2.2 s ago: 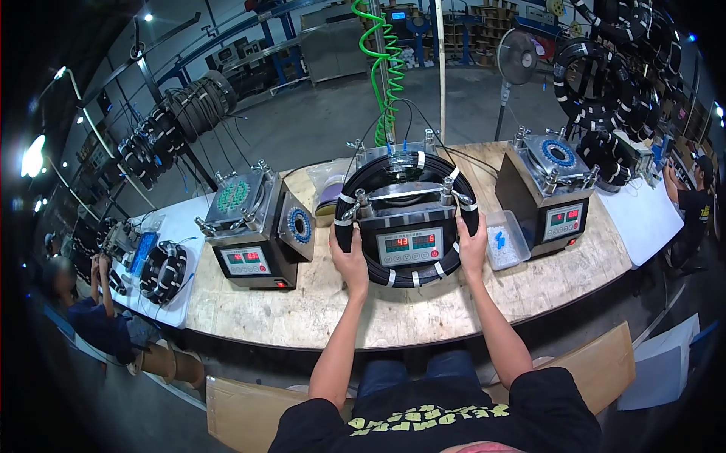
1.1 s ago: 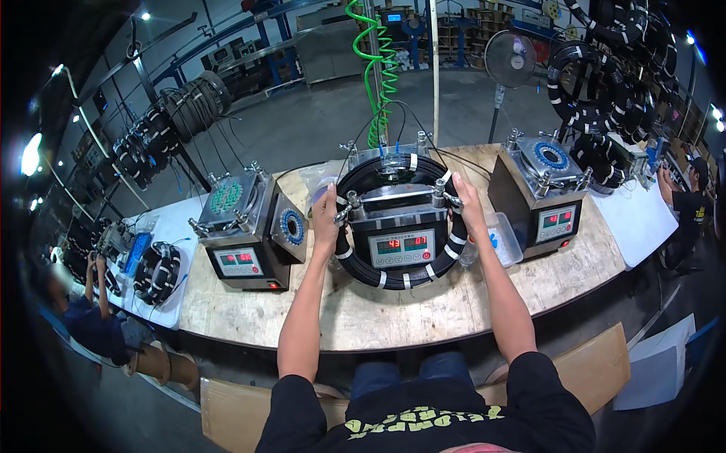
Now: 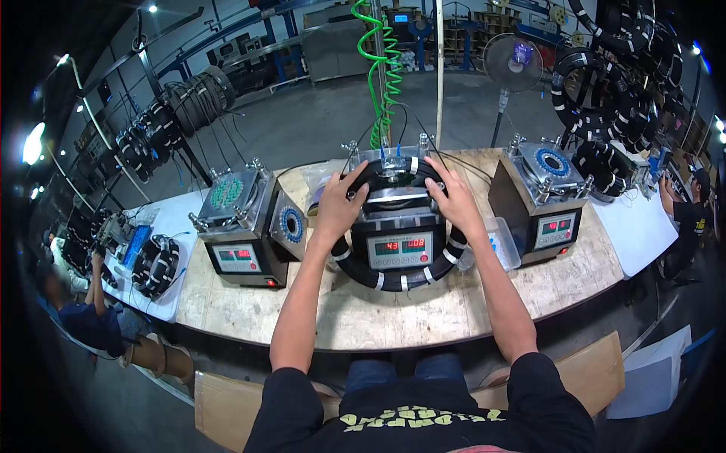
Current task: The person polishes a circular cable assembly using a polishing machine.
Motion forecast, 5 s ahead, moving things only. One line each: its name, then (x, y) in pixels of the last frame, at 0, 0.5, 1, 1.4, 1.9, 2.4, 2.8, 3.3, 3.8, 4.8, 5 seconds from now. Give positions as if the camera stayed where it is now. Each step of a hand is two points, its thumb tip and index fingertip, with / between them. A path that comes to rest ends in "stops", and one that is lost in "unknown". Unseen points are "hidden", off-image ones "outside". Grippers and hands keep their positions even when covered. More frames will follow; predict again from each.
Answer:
left hand: (366, 189)/(365, 162) (352, 210)/(339, 188) (344, 219)/(329, 200) (362, 258)/(327, 248) (378, 268)/(336, 259) (319, 212)/(331, 211) (323, 199)/(344, 215) (373, 181)/(369, 154) (369, 187)/(364, 162) (342, 230)/(327, 219) (355, 252)/(328, 243)
right hand: (429, 183)/(429, 159) (445, 199)/(451, 178) (451, 209)/(463, 183) (442, 249)/(470, 234) (443, 251)/(471, 238) (475, 194)/(462, 200) (468, 187)/(453, 211) (419, 176)/(421, 152) (423, 179)/(425, 156) (453, 218)/(469, 201) (450, 238)/(472, 222)

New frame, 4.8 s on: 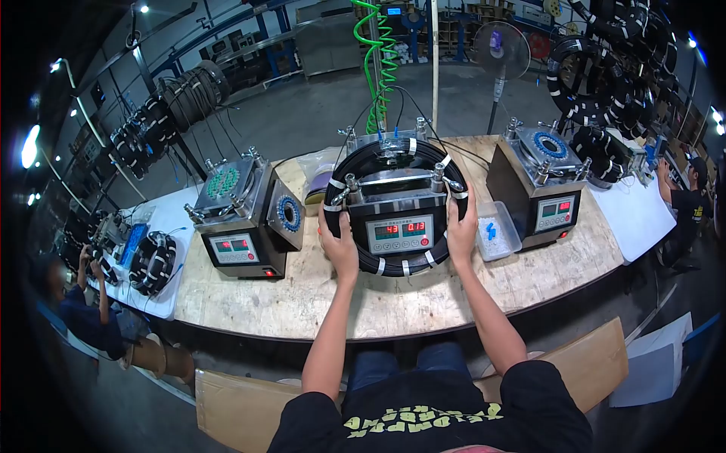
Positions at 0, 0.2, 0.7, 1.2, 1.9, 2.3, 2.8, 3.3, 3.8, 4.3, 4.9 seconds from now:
left hand: (341, 214)/(325, 203) (355, 236)/(327, 228) (358, 238)/(330, 231) (322, 182)/(337, 186) (344, 158)/(337, 137) (371, 162)/(370, 140) (375, 165)/(377, 143) (392, 157)/(384, 152) (392, 145)/(387, 138) (390, 133)/(385, 122) (385, 129)/(387, 111)
right hand: (453, 200)/(469, 182) (450, 220)/(472, 204) (450, 224)/(471, 212) (467, 173)/(452, 185) (439, 141)/(435, 131) (417, 157)/(414, 135) (420, 160)/(416, 138) (420, 159)/(417, 137) (418, 158)/(420, 134) (384, 156)/(393, 134) (391, 147)/(392, 145)

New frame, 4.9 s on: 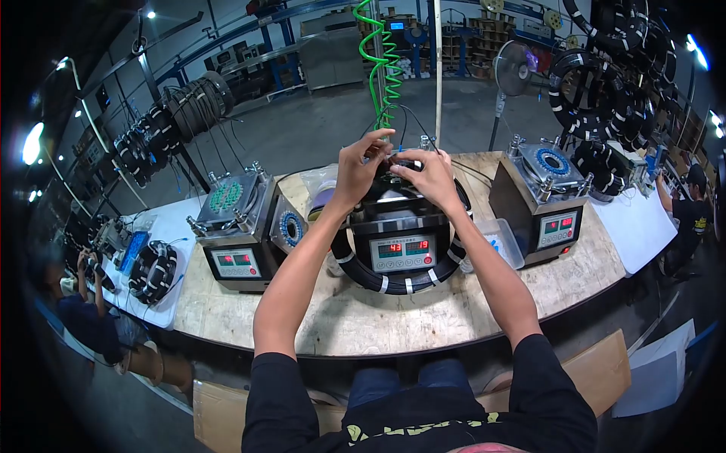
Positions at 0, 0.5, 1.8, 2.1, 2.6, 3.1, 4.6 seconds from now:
left hand: (390, 148)/(392, 130) (389, 143)/(388, 126) (363, 208)/(359, 181) (356, 208)/(337, 188) (347, 232)/(324, 216) (363, 258)/(330, 249) (323, 185)/(330, 171)
right hand: (395, 166)/(397, 164) (391, 158)/(400, 155) (441, 195)/(444, 168) (440, 196)/(453, 170) (459, 216)/(469, 193) (449, 243)/(475, 224) (460, 177)/(454, 167)

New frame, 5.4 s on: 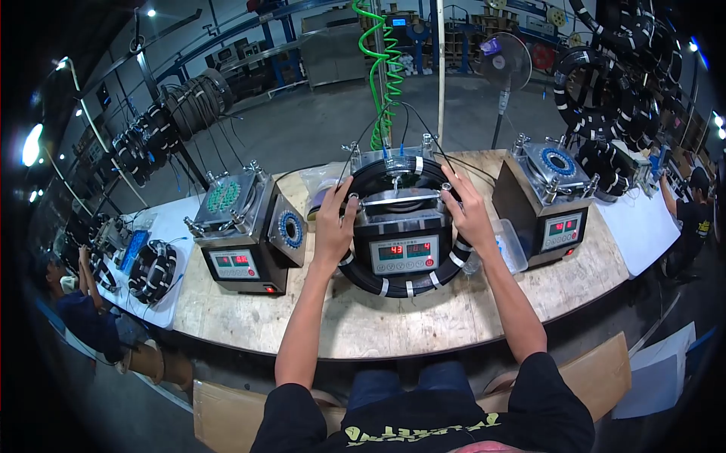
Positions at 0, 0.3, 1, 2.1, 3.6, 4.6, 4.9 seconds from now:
left hand: (356, 198)/(349, 178) (349, 206)/(337, 186) (347, 238)/(328, 217) (368, 266)/(330, 253) (355, 193)/(351, 170) (348, 216)/(335, 196) (344, 228)/(333, 205)
right hand: (445, 195)/(446, 167) (453, 195)/(452, 174) (458, 214)/(469, 189) (456, 254)/(476, 238) (453, 187)/(452, 166) (454, 201)/(461, 177) (460, 218)/(470, 191)

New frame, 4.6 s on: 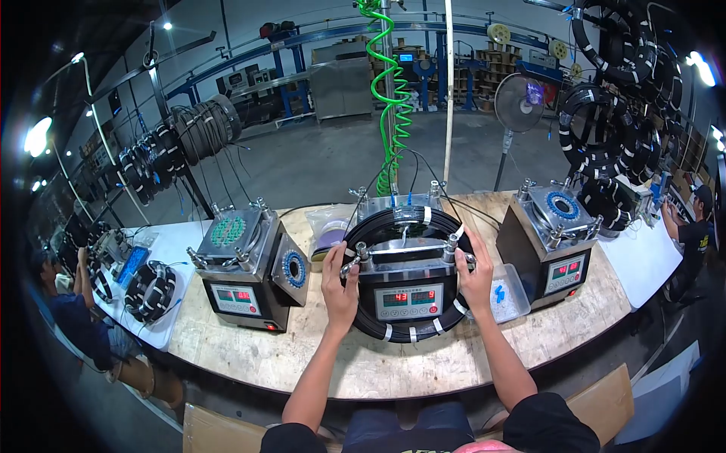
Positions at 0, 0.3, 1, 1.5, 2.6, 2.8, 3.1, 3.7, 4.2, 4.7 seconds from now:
left hand: (355, 264)/(343, 244) (350, 274)/(340, 251) (364, 300)/(334, 282) (363, 301)/(335, 283) (360, 240)/(355, 219) (363, 241)/(366, 227) stops
right hand: (461, 251)/(468, 227) (466, 268)/(476, 241) (461, 290)/(482, 270) (470, 284)/(481, 271) (441, 224)/(442, 201) (448, 219)/(458, 190) (451, 172)/(443, 177) (437, 179)/(438, 169) (434, 172)/(445, 165) (436, 172)/(433, 156)

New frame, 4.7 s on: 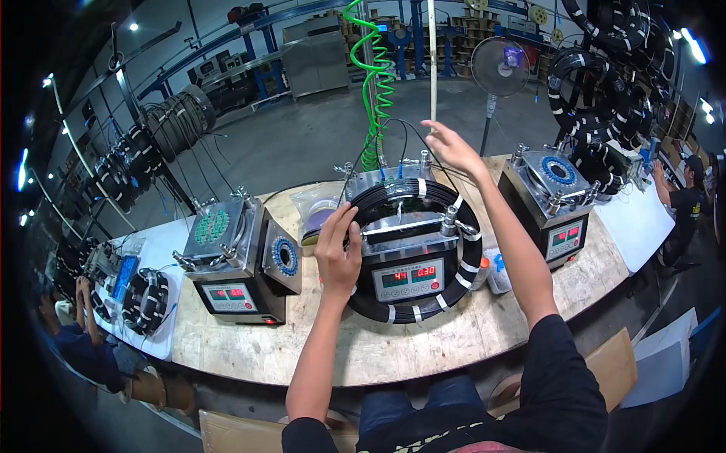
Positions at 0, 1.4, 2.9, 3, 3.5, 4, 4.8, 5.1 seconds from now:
left hand: (354, 225)/(352, 209) (334, 163)/(343, 160) (348, 254)/(345, 246) (349, 253)/(346, 240) (345, 246)/(334, 229) (350, 247)/(341, 230) (359, 243)/(356, 225) (345, 223)/(330, 206)
right hand: (427, 141)/(421, 125) (470, 215)/(465, 198) (469, 216)/(466, 201) (469, 216)/(464, 201) (468, 216)/(465, 201) (468, 215)/(466, 199) (468, 217)/(475, 233) (464, 229)/(476, 223)

